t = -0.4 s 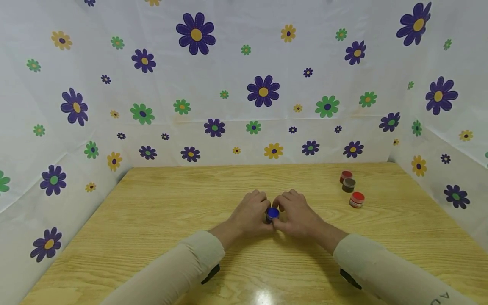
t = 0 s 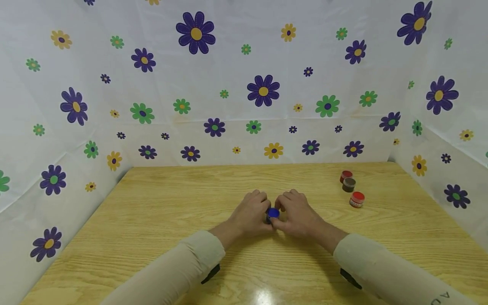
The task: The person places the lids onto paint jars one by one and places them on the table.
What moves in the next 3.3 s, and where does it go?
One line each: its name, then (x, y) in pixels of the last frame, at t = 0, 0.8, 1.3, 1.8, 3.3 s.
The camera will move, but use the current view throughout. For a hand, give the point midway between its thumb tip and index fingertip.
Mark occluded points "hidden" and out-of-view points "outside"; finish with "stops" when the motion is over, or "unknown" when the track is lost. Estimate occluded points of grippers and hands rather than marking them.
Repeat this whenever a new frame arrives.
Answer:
small paint jar with blue lid: (273, 214) (276, 219) (274, 217) (275, 218) (343, 213)
left hand: (262, 217) (266, 223) (266, 220) (266, 221) (216, 214)
right hand: (264, 211) (269, 218) (264, 214) (265, 215) (325, 212)

